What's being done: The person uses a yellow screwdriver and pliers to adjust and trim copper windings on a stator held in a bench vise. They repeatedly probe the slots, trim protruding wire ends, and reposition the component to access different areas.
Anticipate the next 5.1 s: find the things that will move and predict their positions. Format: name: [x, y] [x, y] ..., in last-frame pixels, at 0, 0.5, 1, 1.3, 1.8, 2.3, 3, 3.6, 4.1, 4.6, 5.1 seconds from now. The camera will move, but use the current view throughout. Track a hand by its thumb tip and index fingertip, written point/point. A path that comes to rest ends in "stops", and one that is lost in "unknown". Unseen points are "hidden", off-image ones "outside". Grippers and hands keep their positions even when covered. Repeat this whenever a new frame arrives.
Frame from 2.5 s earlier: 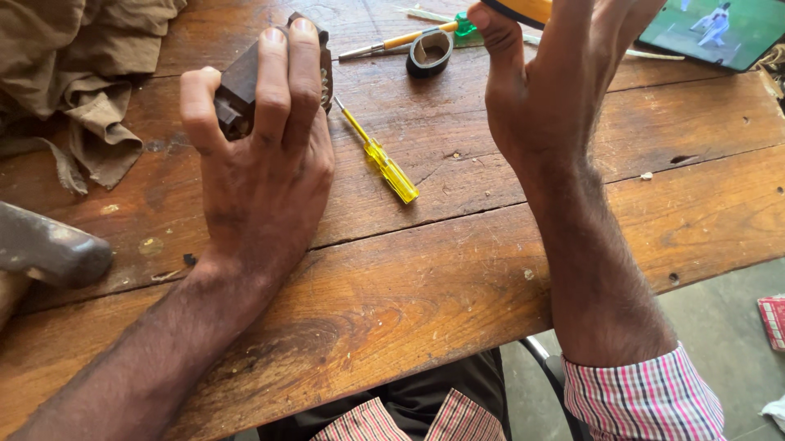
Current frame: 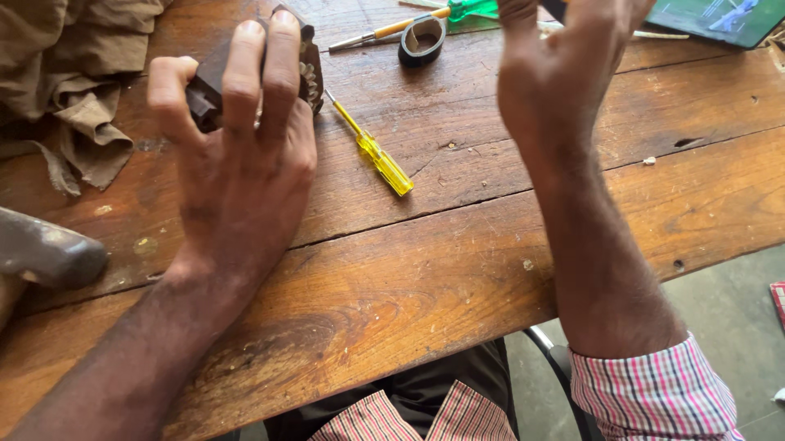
dark metal motor stator: [255, 71] [277, 68] [285, 71] [289, 68] [289, 72] [269, 71] [250, 71] [262, 65] [260, 73] [244, 89] [220, 88]
yellow-handled pliers: [552, 9] [497, 54] [417, 148] [415, 149] [408, 146] [396, 148] [381, 145] [392, 104] [432, 55] [404, 67] [398, 59]
left hand: [274, 119]/[266, 93] [291, 125]/[298, 69] [311, 130]/[292, 30] [290, 122]/[294, 23] [316, 133]/[290, 22] [334, 127]/outside [315, 132]/outside [315, 126]/[243, 10] [287, 134]/[266, 105] [270, 154]/[254, 148] [251, 140]/[243, 142]
right hand: outside [472, 129]/[479, 120] [465, 215]/[453, 161] [459, 205]/[451, 156] [470, 169]/[457, 158] [437, 191]/[445, 193] [428, 203]/[421, 214] [444, 183]/[432, 180] [436, 98]/[462, 77] [421, 104]/[442, 89] [426, 97]/[438, 92]

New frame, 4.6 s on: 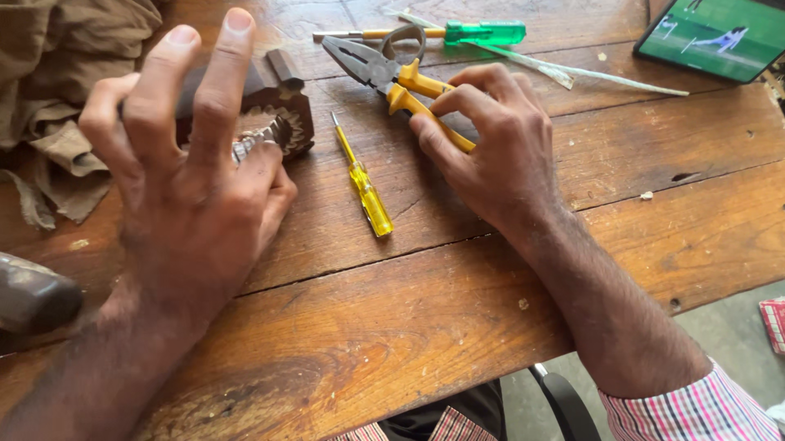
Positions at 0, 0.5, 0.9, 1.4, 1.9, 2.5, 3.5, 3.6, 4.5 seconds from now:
dark metal motor stator: [239, 108] [214, 106] [226, 105] [234, 81] [233, 96] [238, 96] [237, 98] [239, 97] [255, 88]
yellow-handled pliers: [402, 88] [399, 86] [398, 81] [399, 74] [404, 77] [436, 91] [375, 125] [375, 128] [314, 140]
left hand: [264, 173]/[248, 166] [245, 158]/[236, 160] [247, 139]/[243, 111] [254, 113]/[245, 93] [207, 92]/[164, 62] [249, 86]/[213, 70] [236, 96]/[206, 68] [233, 93]/[204, 68] [272, 83]/[225, 59]
right hand: [419, 125]/[440, 110] [423, 120]/[436, 115] [433, 106]/[444, 86] [450, 88]/[460, 66] [434, 122]/[475, 95] [461, 105]/[503, 99] [418, 150]/[452, 132] [419, 157]/[443, 135] [373, 164]/[409, 168]

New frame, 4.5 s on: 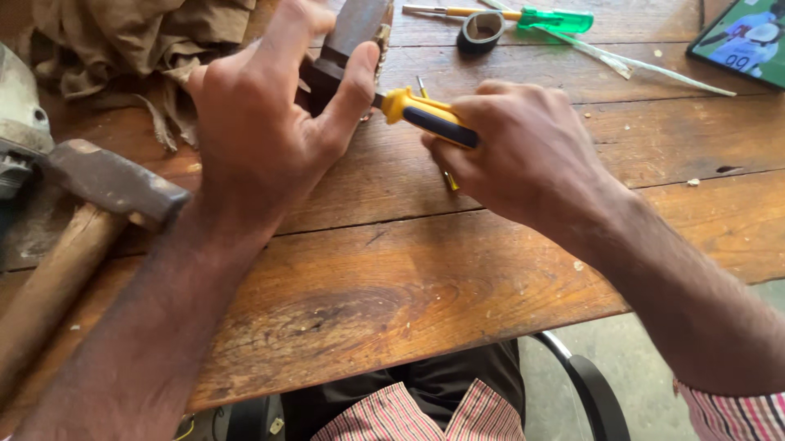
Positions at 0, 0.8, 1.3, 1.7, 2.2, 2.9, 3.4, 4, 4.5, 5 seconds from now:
dark metal motor stator: [347, 55] [357, 72] [347, 58] [345, 65] [338, 73] [325, 72] [299, 74] [338, 76] [335, 75] [313, 85]
yellow-handled pliers: [397, 105] [516, 67] [507, 80] stops
small yellow screwdriver: [439, 142] [439, 142] [430, 133] [434, 134] [399, 166] [389, 148] [381, 141] [385, 133] [394, 128] [415, 135]
left hand: [366, 50]/[328, 25] [377, 70]/[324, 17] [374, 52]/[330, 47] [356, 60]/[319, 54] [353, 63]/[315, 71] [323, 41]/[272, 80] [278, 40]/[279, 48] [343, 85]/[314, 50] [343, 85]/[316, 58] [311, 102]/[290, 67]
right hand: [430, 142]/[461, 149] [521, 113]/[558, 94] [426, 158]/[433, 103] [441, 138]/[423, 113] [385, 167]/[373, 135] [371, 141]/[362, 125] [373, 155]/[366, 133] [387, 163]/[372, 138] [382, 164]/[365, 142] [386, 162]/[361, 144]

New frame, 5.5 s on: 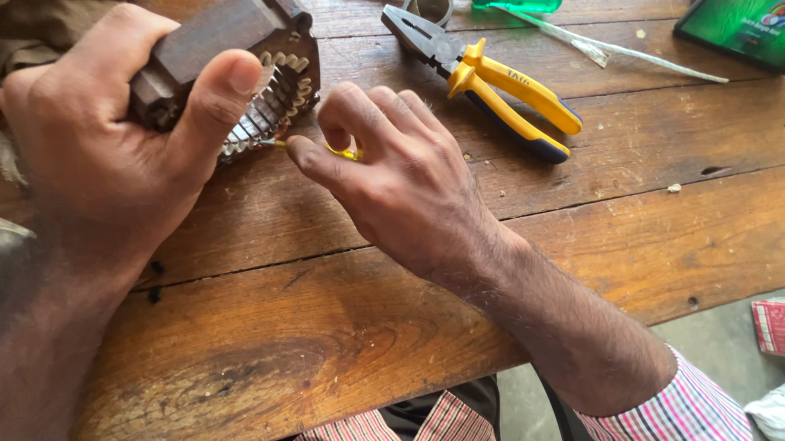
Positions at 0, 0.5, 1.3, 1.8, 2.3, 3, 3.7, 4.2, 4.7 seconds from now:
dark metal motor stator: [228, 76] [235, 74] [249, 66] [245, 64] [243, 65] [243, 63] [242, 60] [265, 61] [266, 60]
small yellow screwdriver: [337, 152] [342, 152] [338, 150] [337, 151] [335, 151] [337, 153] [338, 155] [330, 167] [338, 170]
left hand: [219, 106]/[195, 81] [255, 133]/[237, 61] [252, 136]/[243, 121] [250, 147]/[243, 118] [250, 133]/[231, 120] [256, 161]/[246, 123] [252, 129]/[251, 109] [302, 159]/[263, 11] [296, 162]/[262, 1]
right hand: [334, 169]/[306, 151] [317, 169]/[300, 148] [322, 171]/[298, 144] [322, 173]/[298, 145] [319, 173]/[297, 140] [320, 178]/[297, 137] [320, 178]/[297, 142] [314, 181]/[294, 149] [312, 171]/[299, 139]

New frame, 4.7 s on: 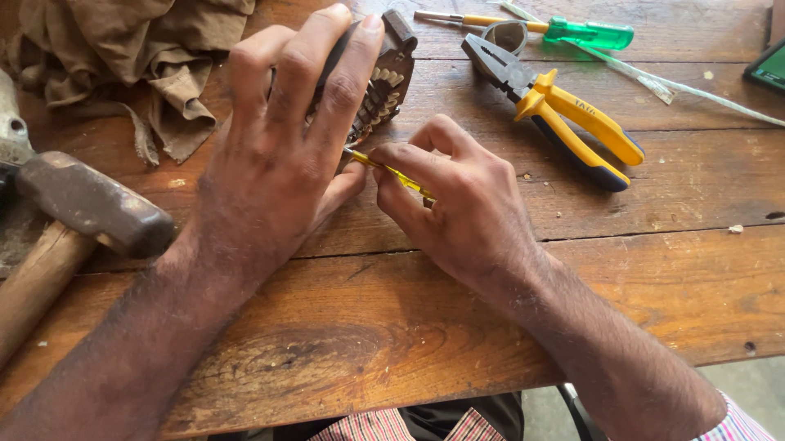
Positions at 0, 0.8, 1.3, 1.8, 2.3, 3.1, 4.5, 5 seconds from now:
dark metal motor stator: [358, 77] [341, 80] [315, 65] [298, 54] [296, 51] [319, 54] stops
yellow-handled pliers: [536, 96] [536, 96] [536, 96] [536, 96] [536, 96] [536, 96] [498, 86] [451, 111]
small yellow screwdriver: [405, 180] [392, 169] [367, 150] [380, 146] [393, 142] [464, 112] [441, 171] [441, 171]
left hand: [363, 169]/[372, 29] [388, 171]/outside [341, 108]/outside [333, 138]/[239, 6] [345, 133]/outside [364, 135]/outside [350, 127]/outside [356, 133]/outside
right hand: [380, 179]/[373, 149] [368, 167]/[357, 153] [374, 173]/[343, 119] [348, 151]/[340, 121] [354, 129]/[343, 108] [435, 112]/[439, 100] [494, 113]/[525, 94] [466, 150]/[477, 119]

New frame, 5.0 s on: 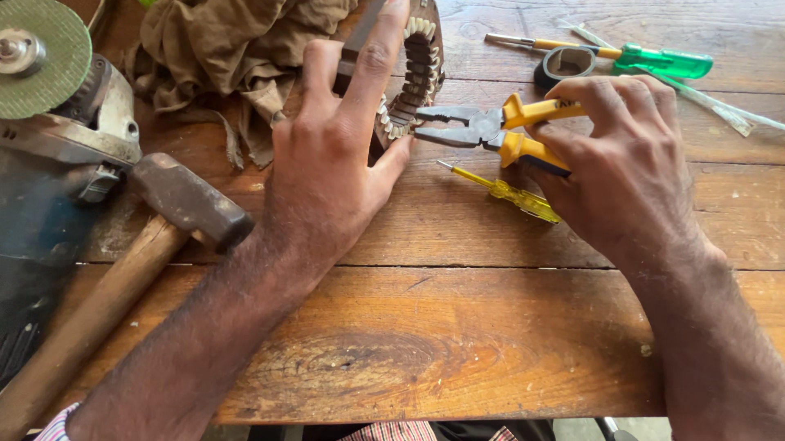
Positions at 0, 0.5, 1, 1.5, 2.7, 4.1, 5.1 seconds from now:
dark metal motor stator: [390, 71] [393, 68] [406, 63] [412, 54] [421, 50] [450, 57] [442, 64]
yellow-handled pliers: [512, 130] [510, 140] [517, 123] [534, 124] [524, 119] [535, 139] [534, 143]
left hand: [416, 146]/[396, 5] [418, 143]/[395, 0] [432, 137]/outside [437, 130]/outside [439, 131]/outside [408, 112]/[476, 33] [399, 112]/[466, 35]
right hand: [520, 168]/[534, 139] [508, 179]/[539, 146] [528, 157]/[555, 127] [559, 176]/[582, 137] [537, 164]/[575, 141] [571, 176]/[588, 144] [540, 181]/[585, 161]

